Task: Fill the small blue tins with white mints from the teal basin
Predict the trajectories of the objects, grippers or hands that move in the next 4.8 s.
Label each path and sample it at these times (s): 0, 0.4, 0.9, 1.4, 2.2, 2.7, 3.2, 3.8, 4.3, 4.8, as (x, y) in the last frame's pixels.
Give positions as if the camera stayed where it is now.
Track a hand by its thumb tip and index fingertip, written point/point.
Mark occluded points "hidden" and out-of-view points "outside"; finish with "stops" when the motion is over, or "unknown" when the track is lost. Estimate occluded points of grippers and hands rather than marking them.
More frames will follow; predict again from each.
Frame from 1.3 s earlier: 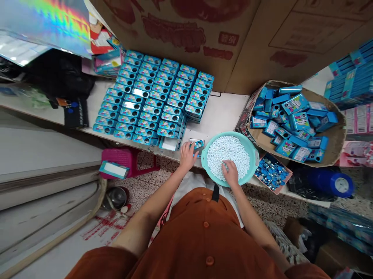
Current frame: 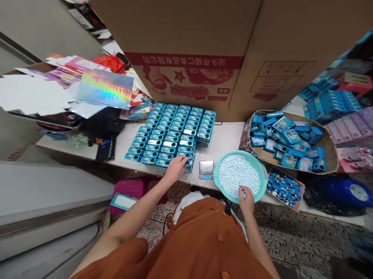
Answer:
small blue tin: hidden hidden hidden hidden (305, 150) (300, 151) (242, 166) (237, 180) (231, 182) (229, 179)
left hand: (183, 166)/(189, 159) (179, 165)/(188, 160) (186, 165)/(191, 154) (196, 167)/(197, 153) (305, 160)/(311, 152) (300, 155)/(297, 146) (250, 172)/(241, 164) (229, 172)/(238, 171) (221, 165)/(239, 170) (231, 181)/(224, 175)
right hand: (241, 190)/(239, 187) (237, 198)/(236, 195) (229, 195)/(227, 192) (239, 200)/(236, 197) (269, 208)/(264, 205) (272, 201)/(268, 196) (247, 174)/(245, 171) (235, 172)/(235, 169) (230, 174)/(230, 177) (238, 167)/(238, 172)

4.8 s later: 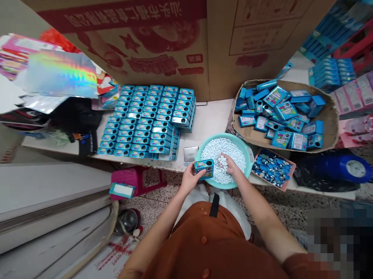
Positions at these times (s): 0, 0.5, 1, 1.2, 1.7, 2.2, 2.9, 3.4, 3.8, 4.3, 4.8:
small blue tin: (204, 168) (220, 171) (226, 173) (224, 171) (224, 169) (224, 168) (224, 166) (212, 167) (209, 174) (206, 169) (216, 171)
handful of white mints: (222, 164) (237, 162) (238, 168) (237, 167) (236, 165) (234, 165) hidden hidden hidden hidden hidden
left hand: (205, 170)/(200, 163) (222, 176)/(219, 167) (227, 178)/(227, 168) (226, 176)/(224, 166) (226, 174)/(223, 165) (227, 173)/(223, 165) (227, 171)/(223, 163) (214, 173)/(207, 166) (212, 179)/(205, 172) (208, 174)/(202, 168) (217, 176)/(215, 168)
right hand: (220, 153)/(220, 157) (242, 153)/(239, 157) (245, 158)/(241, 163) (244, 157)/(239, 162) (243, 154)/(238, 159) (242, 156)/(239, 163) (244, 156)/(232, 160) (229, 158)/(230, 155) (216, 158)/(220, 152) (224, 154)/(222, 160) (236, 149)/(230, 156)

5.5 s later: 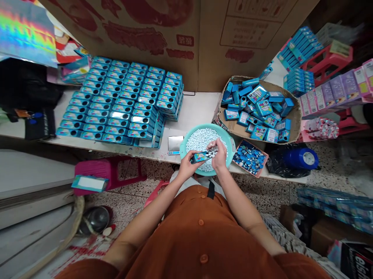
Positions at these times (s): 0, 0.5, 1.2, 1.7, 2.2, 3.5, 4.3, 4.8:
small blue tin: (202, 157) (204, 157) (204, 153) (203, 152) (160, 155) (168, 141) stops
left hand: (204, 161)/(201, 154) (207, 162)/(203, 154) (206, 158)/(200, 151) (205, 156)/(198, 149) (163, 159)/(159, 152) (166, 167)/(165, 158) (162, 168)/(163, 164) (163, 169)/(159, 166)
right hand: (219, 139)/(214, 147) (221, 140)/(218, 150) (230, 142)/(227, 149) (223, 148)/(219, 149) (212, 148)/(208, 151) (203, 162)/(204, 160) (202, 162)/(205, 159) (193, 151)/(195, 153)

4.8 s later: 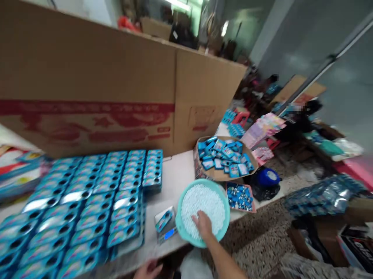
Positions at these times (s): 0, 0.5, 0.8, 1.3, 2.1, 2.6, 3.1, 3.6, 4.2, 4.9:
small blue tin: (164, 221) (164, 221) (164, 221) (164, 221) (164, 221) (164, 221) (164, 221) (164, 221) (170, 228) (135, 254)
handful of white mints: hidden (200, 209) (186, 205) (175, 205) (172, 208) hidden hidden hidden hidden hidden
right hand: (194, 215)/(196, 216) (200, 200)/(200, 205) (187, 196)/(187, 200) (178, 192)/(177, 200) (177, 193)/(172, 204) (177, 193)/(173, 203) (182, 192)/(178, 202) (198, 197)/(193, 205) (204, 221)/(204, 220) (199, 221)/(198, 221)

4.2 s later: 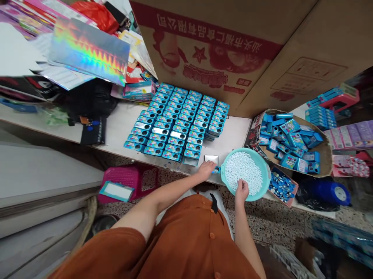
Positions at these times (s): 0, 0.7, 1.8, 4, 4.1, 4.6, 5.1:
small blue tin: (214, 169) (193, 169) (194, 156) (190, 161) (190, 161) hidden hidden
teal and white cardboard tray: (117, 191) (117, 191) (117, 191) (87, 156) (127, 135) (197, 136) (196, 137)
left hand: (209, 170)/(214, 168) (186, 170)/(194, 165) (209, 161)/(201, 146) (128, 167)/(114, 154) (147, 161)/(140, 149) (199, 158)/(203, 152) (234, 164)/(239, 159)
right hand: (240, 181)/(239, 180) (237, 178)/(235, 178) (250, 174)/(246, 174) (244, 178)/(243, 181) (247, 176)/(246, 181) (263, 190)/(255, 196) (260, 199)/(249, 203)

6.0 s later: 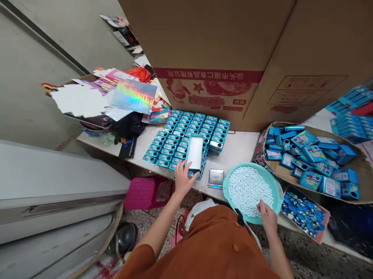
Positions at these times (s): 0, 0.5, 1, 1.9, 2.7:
left hand: (198, 173)/(193, 163) (175, 158)/(169, 150) (163, 150)/(155, 145) (170, 160)/(165, 150) (183, 172)/(181, 159)
right hand: (261, 202)/(257, 209) (257, 214)/(252, 217) (253, 208)/(249, 211) (250, 212)/(246, 215) (248, 212)/(244, 215)

